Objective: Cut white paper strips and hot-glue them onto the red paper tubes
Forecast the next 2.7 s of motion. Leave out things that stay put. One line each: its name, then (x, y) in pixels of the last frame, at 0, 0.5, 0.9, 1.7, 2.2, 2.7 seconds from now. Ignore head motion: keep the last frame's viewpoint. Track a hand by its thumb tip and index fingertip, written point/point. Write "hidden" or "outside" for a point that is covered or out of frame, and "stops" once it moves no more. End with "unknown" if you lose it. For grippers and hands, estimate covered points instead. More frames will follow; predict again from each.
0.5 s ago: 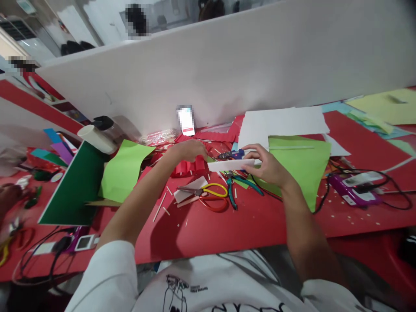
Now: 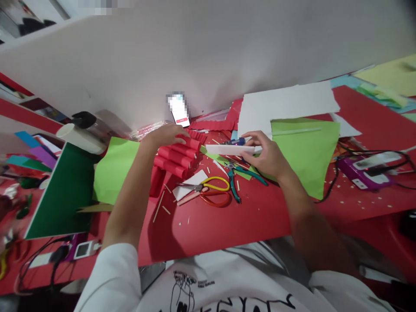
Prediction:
white paper strip: (232, 150) (222, 153) (219, 153) (215, 150) (208, 154) (209, 157)
row of red paper tubes: (177, 156) (176, 159) (175, 159) (167, 163) (170, 161) (171, 162)
left hand: (184, 142)/(189, 141) (187, 145)/(189, 140) (186, 145)/(189, 141) (186, 143)/(189, 139) (183, 141)/(184, 132) (182, 141)/(177, 136)
right hand: (241, 154)/(241, 139) (232, 157)/(230, 144) (228, 157)/(225, 144) (223, 155)/(222, 144) (211, 160)/(207, 148) (211, 161)/(207, 148)

